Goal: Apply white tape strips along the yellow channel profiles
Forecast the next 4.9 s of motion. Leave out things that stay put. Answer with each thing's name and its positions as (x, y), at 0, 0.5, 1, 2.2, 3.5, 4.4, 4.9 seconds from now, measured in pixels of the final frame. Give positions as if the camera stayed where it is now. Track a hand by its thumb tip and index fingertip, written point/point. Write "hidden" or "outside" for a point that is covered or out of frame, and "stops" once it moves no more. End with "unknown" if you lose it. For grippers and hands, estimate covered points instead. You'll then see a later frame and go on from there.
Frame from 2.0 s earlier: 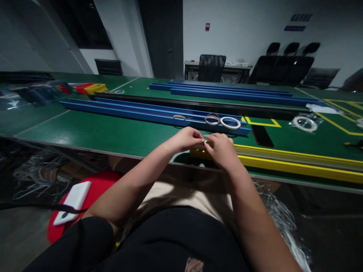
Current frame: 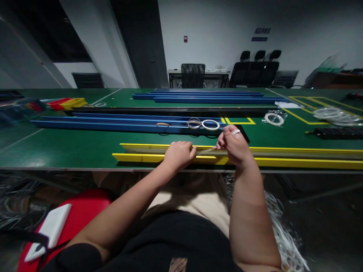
long yellow channel profile: (247, 157) (219, 157) (220, 157) (186, 157) (164, 155) (151, 154) (152, 153)
white tape backing strip: (216, 147) (205, 155) (201, 143) (203, 157) (218, 144) (208, 157) (205, 146)
left hand: (195, 147)/(189, 151) (148, 145)/(148, 145) (175, 145)/(175, 143) (152, 147)/(152, 147) (190, 164)/(183, 149) (179, 161)/(177, 145) (199, 161)/(190, 143)
right hand: (222, 126)/(224, 134) (212, 159)/(213, 156) (206, 139)/(204, 145) (203, 161)/(208, 163) (225, 135)/(228, 139) (212, 158)/(212, 159) (206, 137)/(206, 143)

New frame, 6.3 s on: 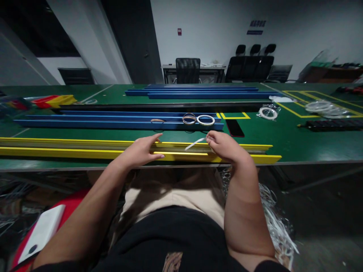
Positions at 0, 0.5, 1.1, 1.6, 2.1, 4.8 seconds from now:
long yellow channel profile: (122, 150) (124, 150) (106, 151) (101, 151) (108, 151) (94, 152)
white tape backing strip: (199, 141) (216, 145) (200, 152) (208, 147) (224, 145) hidden
left hand: (164, 156)/(163, 134) (201, 158)/(193, 142) (155, 158)/(153, 142) (163, 157)/(163, 139) (205, 161)/(197, 143) (174, 157)/(169, 143)
right hand: (207, 140)/(208, 143) (211, 135)/(214, 137) (202, 153)/(204, 152) (211, 143)/(218, 145) (220, 133)/(228, 132) unknown

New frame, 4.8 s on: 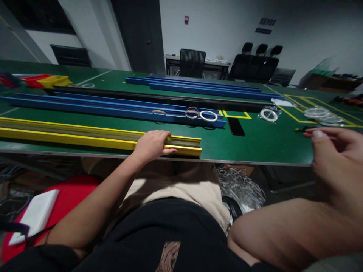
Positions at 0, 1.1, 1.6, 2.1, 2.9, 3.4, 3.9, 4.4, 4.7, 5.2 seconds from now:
long yellow channel profile: (94, 138) (96, 133) (128, 136) (161, 141) (255, 148) (255, 147) (248, 143) stops
white tape roll: (208, 116) (208, 116) (208, 116) (208, 116) (208, 116) (208, 116) (197, 116) (192, 129) (192, 129) (193, 126)
left hand: (176, 150)/(171, 136) (144, 134)/(145, 130) (164, 130)/(159, 135) (150, 132)/(146, 136) (155, 132)/(151, 134) (176, 131)/(169, 136) (190, 122)/(192, 112) (193, 129)/(193, 132) (191, 129)/(190, 132) (192, 125)/(192, 125)

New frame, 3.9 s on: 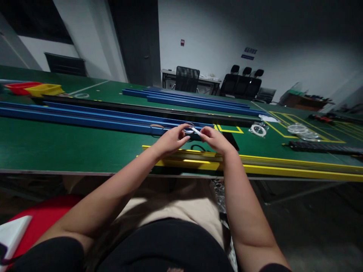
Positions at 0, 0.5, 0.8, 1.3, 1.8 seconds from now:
white tape roll: (196, 133) (192, 146) stops
left hand: (189, 139)/(191, 129) (192, 146)/(191, 148) (191, 146)/(189, 148) (192, 143)/(191, 142) (192, 145)/(190, 142)
right hand: (199, 135)/(199, 136) (195, 144)/(194, 143) stops

